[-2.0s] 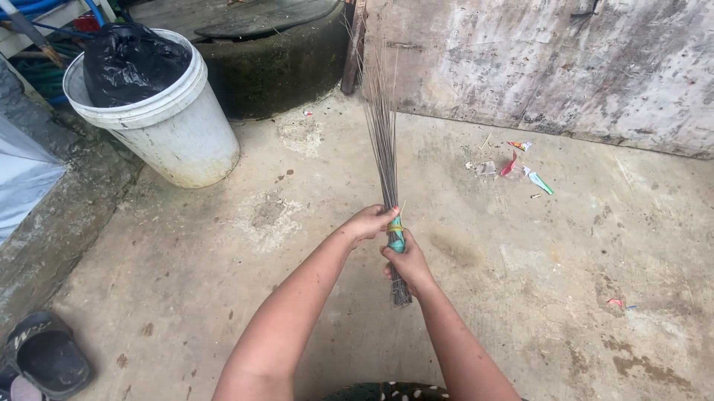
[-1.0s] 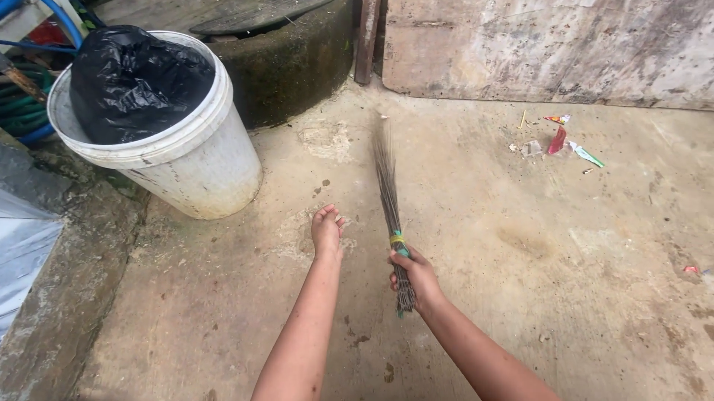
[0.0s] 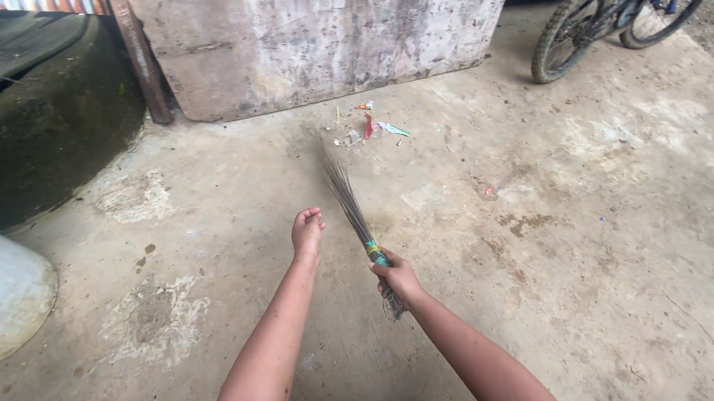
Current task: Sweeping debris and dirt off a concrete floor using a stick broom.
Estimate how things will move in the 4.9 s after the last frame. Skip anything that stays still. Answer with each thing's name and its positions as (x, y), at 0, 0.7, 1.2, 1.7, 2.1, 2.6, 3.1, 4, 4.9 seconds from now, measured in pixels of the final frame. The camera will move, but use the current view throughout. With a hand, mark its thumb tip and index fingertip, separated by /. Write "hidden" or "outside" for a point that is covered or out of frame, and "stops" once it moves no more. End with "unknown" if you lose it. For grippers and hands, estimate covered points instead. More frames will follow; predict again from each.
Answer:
stick broom: (361, 228) (362, 215) (415, 215) (451, 239) (517, 242) (587, 288) (476, 240) (448, 205) (468, 235)
red snack wrapper: (368, 127) (368, 127) (428, 131) (447, 143) (524, 168) stops
small orange and white wrapper: (364, 106) (364, 106) (407, 110) (427, 114) stops
left hand: (317, 217)/(317, 211) (337, 221)/(338, 215) (323, 228)/(325, 221) (368, 226)/(370, 221) (386, 228)/(389, 224) (413, 245)/(418, 240) (419, 257)/(423, 251) (440, 256)/(443, 249) (442, 253)/(445, 245)
right hand: (370, 264)/(379, 251) (367, 253)/(376, 238) (409, 245)/(422, 239) (447, 279)/(459, 270) (550, 294)/(552, 272) (616, 344)/(620, 322) (505, 294)/(503, 272) (458, 252)/(463, 233) (484, 286)/(486, 266)

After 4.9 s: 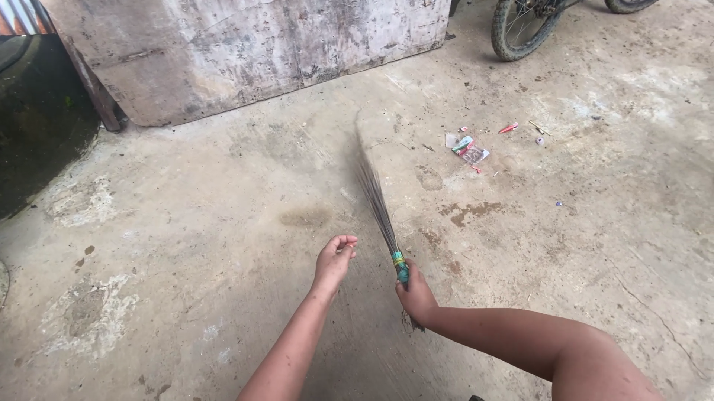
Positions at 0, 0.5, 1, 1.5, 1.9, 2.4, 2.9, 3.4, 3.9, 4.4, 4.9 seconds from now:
stick broom: (386, 228) (459, 199) (281, 231) (339, 203) (133, 301) (204, 254) (237, 253) (100, 291) (148, 258) (239, 221) (268, 247)
left hand: (350, 249)/(355, 240) (359, 247)/(366, 237) (317, 234)/(323, 223) (271, 213)/(278, 202) (153, 186)/(160, 179) (116, 290)/(117, 283) (99, 336)/(100, 331) (79, 349)/(80, 343) (135, 321)/(143, 307) (143, 314)/(148, 306) (136, 301)/(144, 293)
right hand: (398, 281)/(406, 260) (455, 256)/(468, 234) (325, 269)/(320, 249) (354, 263)/(358, 234) (215, 356)/(204, 336) (242, 318)/(236, 284) (252, 322)/(259, 291) (143, 331)/(141, 303) (174, 309)/(177, 275) (239, 272)/(256, 244) (287, 307)/(294, 279)

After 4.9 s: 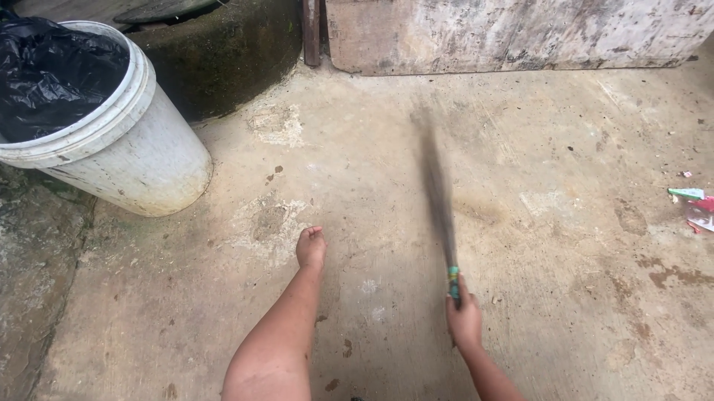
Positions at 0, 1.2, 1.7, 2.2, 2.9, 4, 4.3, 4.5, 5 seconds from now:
stick broom: (446, 232) (419, 208) (508, 232) (459, 205) (477, 235) (471, 260) (579, 249) (473, 210) (565, 234)
left hand: (316, 234)/(322, 230) (337, 228)/(339, 224) (342, 224)/(349, 221) (343, 226)/(346, 223) (374, 222)/(375, 218) (432, 215)/(441, 210) (443, 195)/(451, 188) (454, 195)/(461, 185) (387, 230)/(388, 224)
right hand: (450, 298)/(463, 272) (418, 266)/(432, 241) (493, 295)/(515, 271) (452, 255)/(465, 239) (479, 301)/(491, 280) (495, 343)/(498, 310) (540, 300)/(570, 282) (470, 279)/(484, 251) (528, 281)/(553, 264)

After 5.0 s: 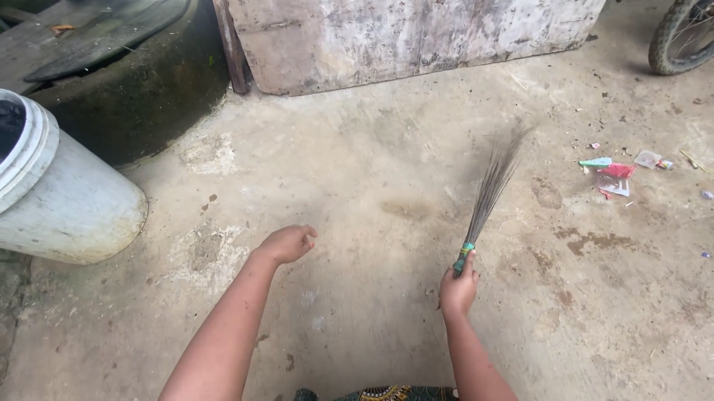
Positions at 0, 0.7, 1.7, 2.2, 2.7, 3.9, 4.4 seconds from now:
stick broom: (477, 223) (455, 228) (319, 185) (410, 156) (514, 178) (476, 228) (504, 231)
left hand: (310, 244)/(314, 238) (325, 260)/(328, 253) (310, 246)/(315, 237) (348, 237)/(352, 232) (381, 235)/(383, 229) (398, 238)/(399, 232) (414, 242)/(418, 235)
right hand: (452, 272)/(472, 252) (440, 281)/(457, 262) (352, 215)/(339, 191) (414, 186)/(424, 174) (485, 212)/(507, 199) (484, 288)/(491, 262) (525, 298)/(525, 263)

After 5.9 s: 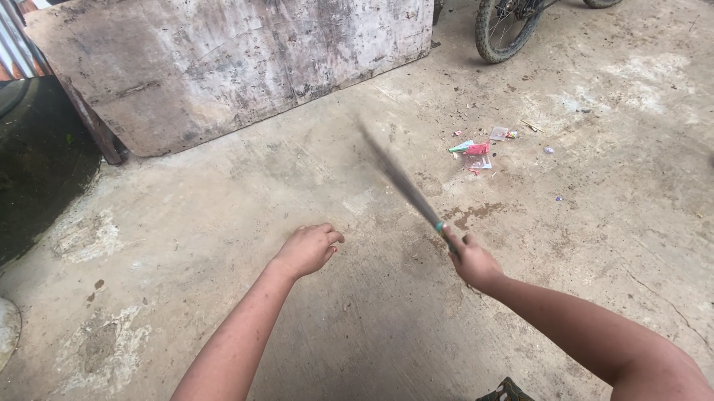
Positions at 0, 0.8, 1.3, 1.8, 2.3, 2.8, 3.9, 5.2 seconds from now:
stick broom: (424, 207) (375, 228) (390, 180) (315, 236) (314, 219) (322, 226) (336, 237) (187, 317)
left hand: (335, 249)/(337, 243) (332, 252)/(334, 248) (291, 258)/(294, 253) (269, 263)/(273, 258) (246, 277)/(252, 273) (248, 279)/(255, 274) (206, 289)/(210, 274) (117, 368)/(123, 356)
right hand: (447, 254)/(443, 231) (426, 270)/(411, 245) (409, 229)/(408, 203) (369, 283)/(351, 260) (346, 275)/(337, 252) (360, 289)/(350, 258) (352, 294)/(352, 268) (245, 368)/(224, 337)

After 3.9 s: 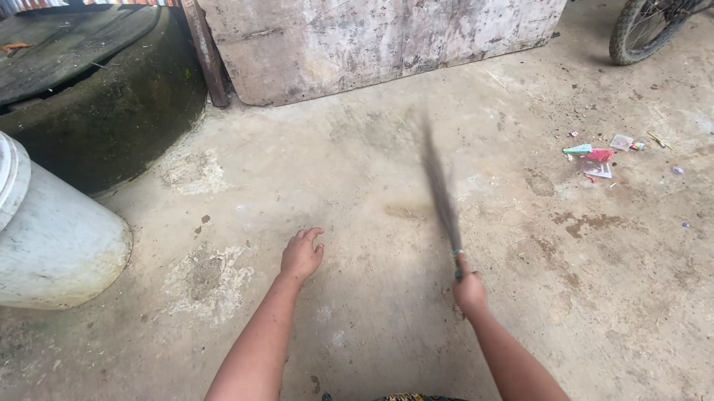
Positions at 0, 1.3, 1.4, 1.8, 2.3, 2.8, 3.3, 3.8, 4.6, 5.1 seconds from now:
stick broom: (448, 221) (299, 269) (266, 313) (360, 246) (292, 287) (248, 302) (399, 231) (329, 250) (291, 217) (384, 213)
left hand: (320, 246)/(321, 233) (231, 303)/(234, 293) (232, 302)/(234, 293) (221, 316)/(226, 304) (233, 310)/(239, 297) (216, 320)/(219, 311) (239, 304)/(242, 297) (266, 288)/(270, 281) (251, 299)/(256, 292) (283, 271)/(289, 266)
right hand: (459, 281)/(460, 255) (348, 330)/(333, 296) (329, 354)/(305, 330) (364, 304)/(372, 270) (339, 340)/(325, 305) (294, 342)/(278, 308) (388, 288)/(402, 257) (361, 302)/(353, 268) (319, 262)/(314, 233) (383, 263)/(394, 238)

